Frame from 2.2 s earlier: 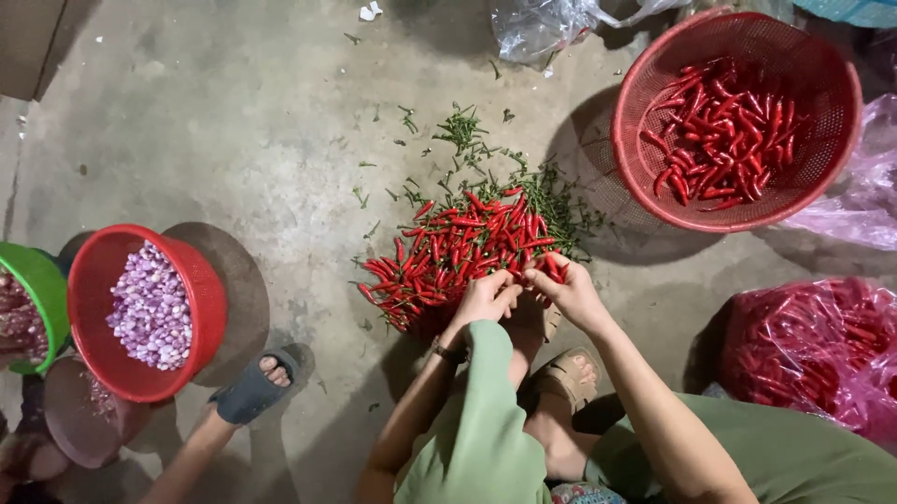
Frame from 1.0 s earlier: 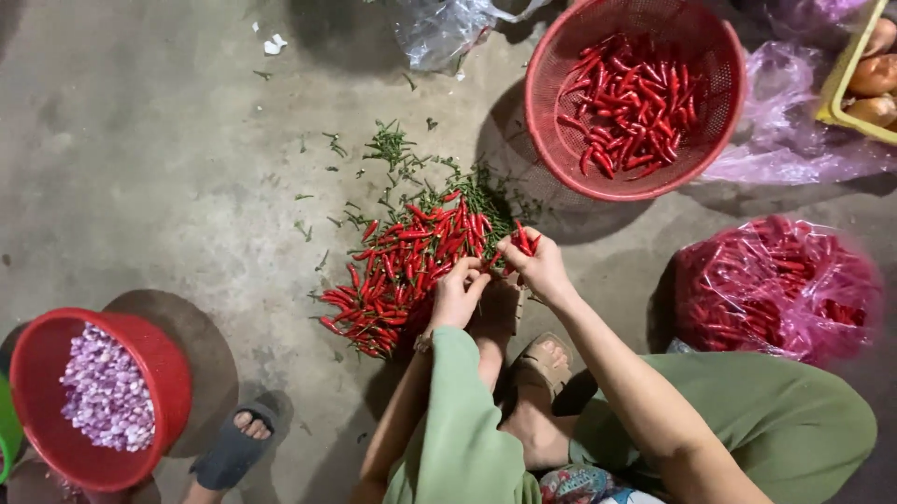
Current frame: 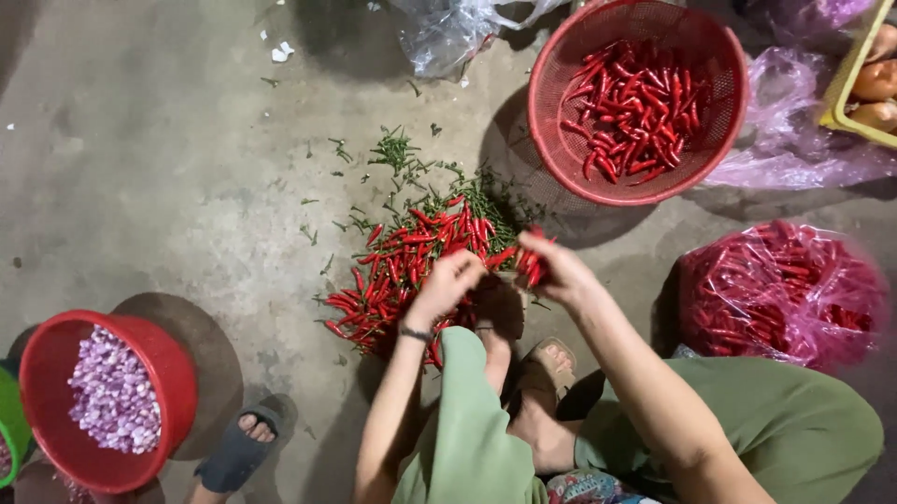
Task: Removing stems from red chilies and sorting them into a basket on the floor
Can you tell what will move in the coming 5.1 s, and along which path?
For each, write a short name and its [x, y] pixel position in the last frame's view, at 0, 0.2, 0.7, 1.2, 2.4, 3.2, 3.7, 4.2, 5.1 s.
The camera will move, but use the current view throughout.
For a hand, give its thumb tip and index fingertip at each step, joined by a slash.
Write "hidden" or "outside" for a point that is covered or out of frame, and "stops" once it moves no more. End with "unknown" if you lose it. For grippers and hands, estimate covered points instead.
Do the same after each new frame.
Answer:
handful of red chilies: [531, 262] [572, 221] [538, 253] hidden hidden hidden hidden hidden hidden
handful of red chilies: hidden hidden hidden hidden [501, 274] [540, 259] [532, 276] [537, 263] [535, 255]
left hand: [479, 268]/[485, 269] [476, 246]/[481, 248] [457, 230]/[450, 228] [495, 258]/[495, 250] [500, 288]/[497, 288] [518, 256]/[516, 256] [474, 224]/[476, 216] [489, 244]/[486, 237] [510, 265]/[517, 269]
right hand: [523, 234]/[524, 250] [574, 186]/[571, 195] [528, 223]/[526, 230] [508, 272]/[500, 276] [507, 267]/[505, 264] [532, 257]/[534, 251] [533, 250]/[524, 260] [519, 263]/[518, 258] [531, 244]/[530, 241]

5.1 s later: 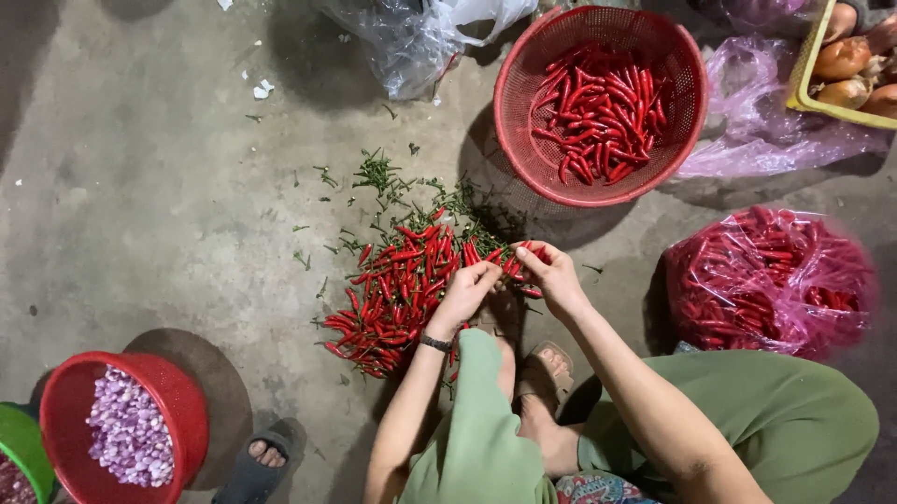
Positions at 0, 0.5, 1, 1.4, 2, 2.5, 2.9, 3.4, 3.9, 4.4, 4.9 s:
handful of red chilies: [521, 259] [523, 263] [573, 250] [557, 252] [554, 274] [566, 249] [536, 264] [531, 269] [536, 277] [568, 250] hidden
left hand: [498, 271]/[506, 274] [512, 282]/[510, 282] [515, 271]/[516, 268] [533, 267]/[532, 254] [548, 289]/[545, 296] [525, 269]/[520, 258] [511, 270]/[506, 243] [509, 277]/[515, 267] [506, 294]/[508, 289] [485, 241]/[495, 247] [484, 249]/[482, 240]
right hand: [516, 249]/[515, 246] [516, 252]/[517, 250] [573, 225]/[571, 230] [532, 248]/[534, 247] [539, 239]/[538, 257] [543, 245]/[549, 241] [515, 269]/[517, 264] [519, 283]/[522, 282] [517, 287]/[538, 293] [554, 223]/[547, 255] [508, 263]/[504, 270]

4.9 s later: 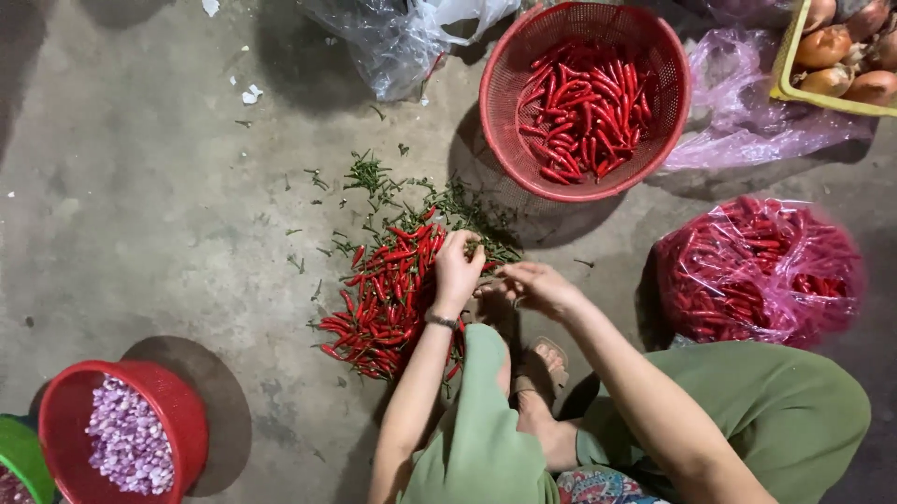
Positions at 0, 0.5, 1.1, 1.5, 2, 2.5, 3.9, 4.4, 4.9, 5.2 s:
handful of red chilies: hidden [504, 254] [513, 259] [515, 270] [547, 260] [525, 260] [515, 263] [522, 268] stops
left hand: [480, 251]/[478, 242] [485, 276]/[486, 262] [489, 270]/[499, 270] [513, 292]/[511, 293] [476, 257]/[451, 260] [474, 265]/[468, 256] [509, 287]/[509, 294] [477, 259]/[471, 253] [489, 271]/[490, 277] [484, 271]/[475, 260]
right hand: [504, 264]/[500, 271] [500, 254]/[504, 250] [516, 246]/[512, 245] [519, 242]/[511, 248] [542, 234]/[532, 243] [502, 270]/[510, 248] [509, 245]/[507, 249] [514, 250]/[514, 253] [501, 255]/[502, 252] [523, 238]/[518, 242]

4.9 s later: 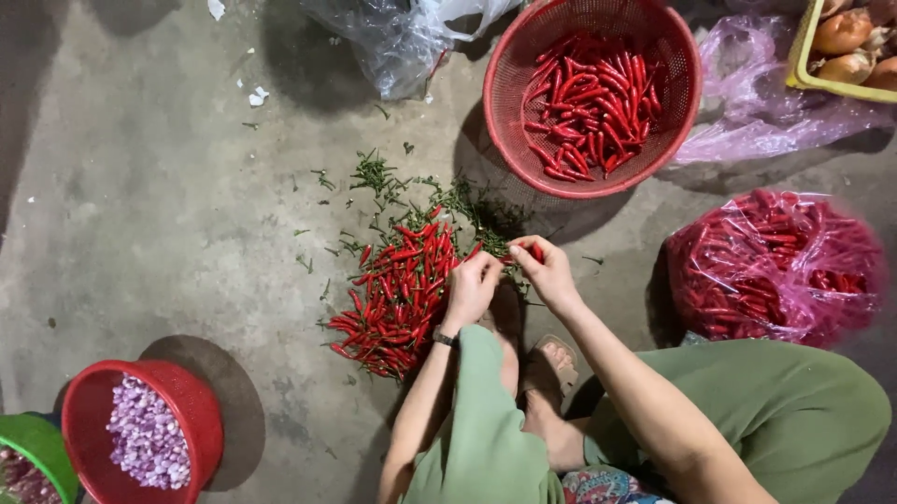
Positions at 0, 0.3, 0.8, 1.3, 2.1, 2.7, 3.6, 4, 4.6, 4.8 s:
left hand: [499, 266]/[499, 272] [494, 266]/[485, 255] [507, 274]/[506, 259] [510, 272]/[515, 282] [481, 266]/[486, 259] [508, 280]/[509, 283] [504, 275]/[505, 274] [512, 280]/[511, 281] [463, 247]/[458, 240] [487, 259]/[482, 251]
right hand: [511, 249]/[511, 246] [533, 233]/[528, 236] [513, 249]/[515, 247] [521, 237]/[520, 251] [506, 274]/[516, 271] [515, 248]/[515, 258] [508, 252]/[513, 248] [510, 251]/[514, 253] [506, 259]/[512, 258] [502, 261]/[505, 250]

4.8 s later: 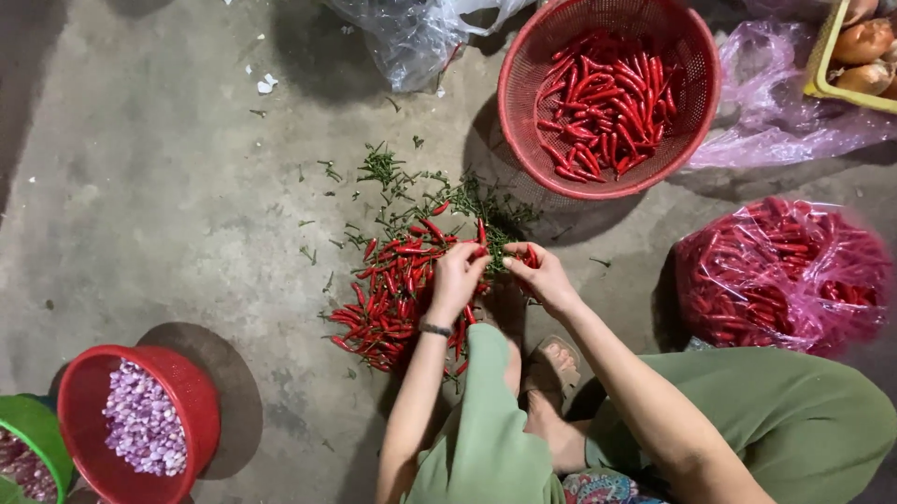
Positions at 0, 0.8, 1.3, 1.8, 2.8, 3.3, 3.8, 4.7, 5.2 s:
handful of red chilies: [528, 258] [533, 258] [530, 279] [519, 283] [534, 282] [615, 178] hidden hidden hidden
left hand: [490, 260]/[485, 251] [506, 279]/[501, 275] [496, 265]/[505, 257] [504, 270]/[476, 232] [505, 296]/[506, 301] [499, 216]/[503, 227] [516, 269]/[513, 258] [481, 245]/[480, 243] [481, 229]/[471, 228]
right hand: [505, 262]/[508, 250] [511, 255]/[514, 255] [519, 256]/[518, 266] [501, 273]/[500, 276] [512, 277]/[509, 275] [654, 139]/[611, 146] [520, 249]/[523, 249] [515, 260]/[517, 255] [518, 261]/[519, 257]

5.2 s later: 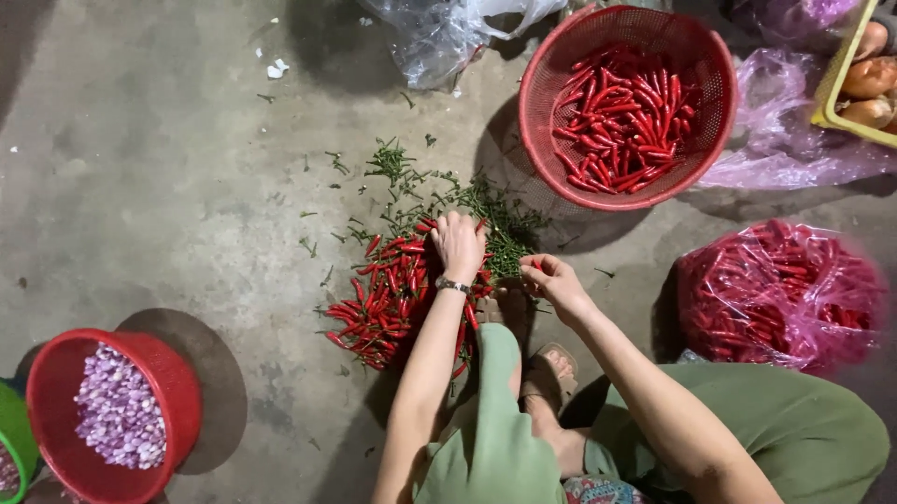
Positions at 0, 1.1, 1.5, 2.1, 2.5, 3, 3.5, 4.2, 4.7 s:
handful of red chilies: [538, 269] [546, 266] [546, 267] [512, 272] [511, 293] [519, 280] [532, 279] [514, 267] [538, 280]
left hand: [481, 231]/[472, 230] [496, 245]/[488, 235] [507, 242]/[504, 233] [504, 248]/[497, 238] [507, 297]/[509, 289] [513, 294]/[512, 298] [424, 236]/[421, 230] [499, 282]/[501, 286] [454, 223]/[439, 232]
right hand: [519, 267]/[520, 263] [545, 247]/[539, 247] [537, 257]/[534, 255] [504, 278]/[508, 269] [513, 303]/[517, 298] [524, 257]/[524, 268] [519, 266]/[518, 266] [507, 269]/[511, 269] [531, 266]/[528, 263]

